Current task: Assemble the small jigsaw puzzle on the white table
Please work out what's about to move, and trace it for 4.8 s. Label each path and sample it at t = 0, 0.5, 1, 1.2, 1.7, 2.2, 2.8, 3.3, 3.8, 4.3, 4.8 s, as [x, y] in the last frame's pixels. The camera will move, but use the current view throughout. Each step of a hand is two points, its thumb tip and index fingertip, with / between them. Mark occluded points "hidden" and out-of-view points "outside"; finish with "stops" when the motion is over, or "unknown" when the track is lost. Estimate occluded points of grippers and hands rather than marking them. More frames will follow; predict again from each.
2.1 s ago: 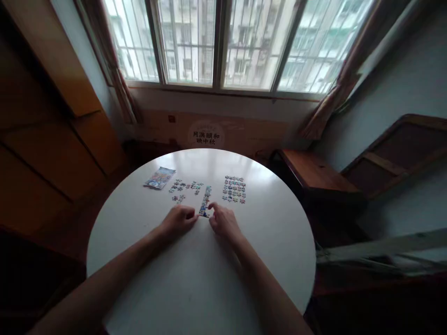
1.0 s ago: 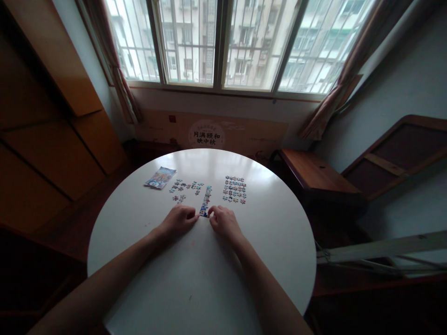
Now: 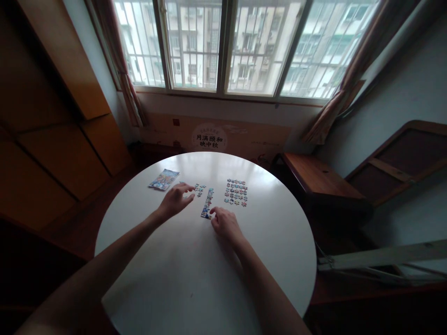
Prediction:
small dark jigsaw piece: [186, 186] [186, 186] [187, 185] [187, 185] [187, 185] [202, 181] [207, 208] [207, 207] [209, 208] [213, 216] [213, 216]
left hand: [194, 194]/[196, 189] [184, 186]/[186, 185] [184, 187]/[186, 186] [185, 187]/[186, 186] [185, 186]/[185, 185] [203, 185]/[201, 183] [210, 211]/[208, 211] [210, 209]/[210, 213] [209, 209]/[208, 214] [206, 219]/[209, 216] [207, 220]/[210, 218]

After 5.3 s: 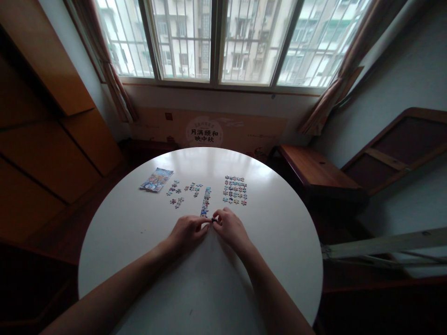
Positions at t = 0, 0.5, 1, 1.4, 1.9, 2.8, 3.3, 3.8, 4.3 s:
left hand: [208, 226]/[213, 222] [207, 226]/[213, 222] [208, 227]/[213, 221] [207, 226]/[212, 218] [206, 225]/[212, 219] [204, 220]/[206, 214] stops

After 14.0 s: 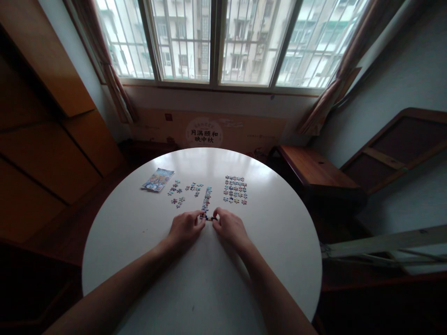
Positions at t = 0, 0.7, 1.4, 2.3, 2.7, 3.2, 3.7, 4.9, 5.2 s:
left hand: [204, 219]/[205, 214] [204, 219]/[206, 217] [205, 220]/[206, 217] [205, 220]/[206, 217] [205, 220]/[206, 217] [205, 220]/[206, 217] [183, 198]/[183, 193] [169, 195]/[167, 191] [170, 196]/[169, 194]

